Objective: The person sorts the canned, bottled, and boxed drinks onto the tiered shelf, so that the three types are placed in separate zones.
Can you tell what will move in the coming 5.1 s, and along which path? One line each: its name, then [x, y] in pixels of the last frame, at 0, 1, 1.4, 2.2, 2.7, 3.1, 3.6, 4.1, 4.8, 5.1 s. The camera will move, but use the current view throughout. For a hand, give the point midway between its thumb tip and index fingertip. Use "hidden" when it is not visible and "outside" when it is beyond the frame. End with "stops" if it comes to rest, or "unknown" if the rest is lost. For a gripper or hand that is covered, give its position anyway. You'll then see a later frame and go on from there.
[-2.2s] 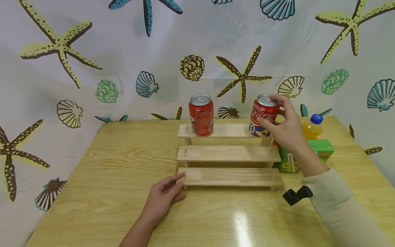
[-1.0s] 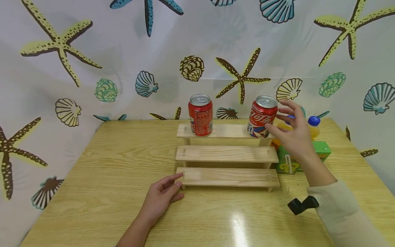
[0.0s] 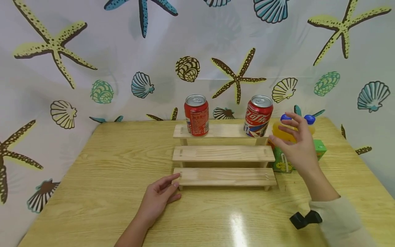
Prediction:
right hand: [259, 124] [269, 132] [279, 130] [279, 129] [284, 129] [291, 128] [293, 132] [294, 134] [290, 140] [289, 140]

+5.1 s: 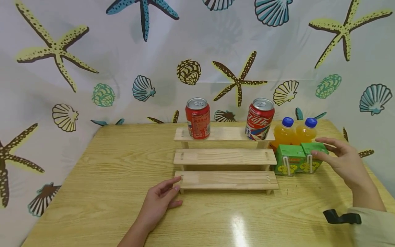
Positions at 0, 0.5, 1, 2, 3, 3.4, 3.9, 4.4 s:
green juice carton with straw: [313, 158] [313, 158] [313, 158] [312, 157] [315, 157] [317, 156] [322, 155] [329, 153]
right hand: [291, 143] [290, 147] [289, 149] [288, 150] [292, 150] [294, 148] [300, 147] [307, 144]

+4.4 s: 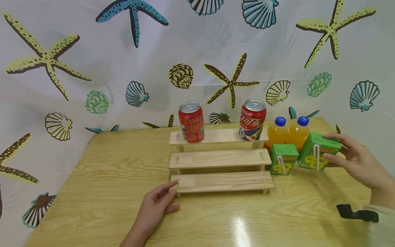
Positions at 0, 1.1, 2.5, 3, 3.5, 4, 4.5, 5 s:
green juice carton with straw: [318, 152] [324, 153] [294, 158] [281, 158] [269, 160] [260, 160] [247, 160] [235, 158]
right hand: [300, 143] [306, 144] [279, 149] [267, 148] [256, 149] [246, 150] [234, 150] [222, 149]

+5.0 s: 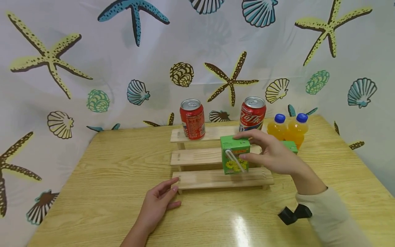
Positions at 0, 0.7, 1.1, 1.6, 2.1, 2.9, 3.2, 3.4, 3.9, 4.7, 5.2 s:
green juice carton with straw: [235, 154] [219, 150] [208, 149] [202, 149] [198, 147] stops
right hand: [223, 146] [208, 141] [198, 140] [192, 140] [188, 139] [188, 139] [191, 138] [193, 139] [199, 141] [207, 148] [212, 146]

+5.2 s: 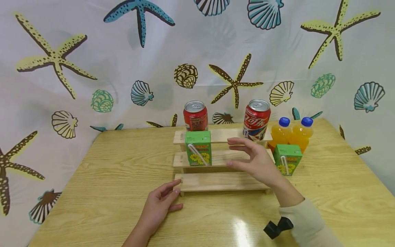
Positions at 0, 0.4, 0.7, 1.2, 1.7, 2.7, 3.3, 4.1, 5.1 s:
right hand: [215, 149] [221, 147] [226, 146] [232, 145] [237, 148] [260, 143] [270, 143] [276, 147] [273, 149]

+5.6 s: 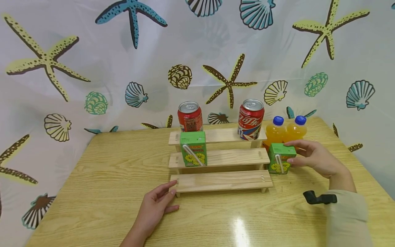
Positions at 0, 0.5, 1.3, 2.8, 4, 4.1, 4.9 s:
green juice carton with straw: [281, 158] [281, 159] [282, 158] [289, 147] [280, 142] [280, 142] [267, 143]
right hand: [266, 150] [265, 151] [265, 151] [275, 141] [268, 137] [267, 137] [255, 137]

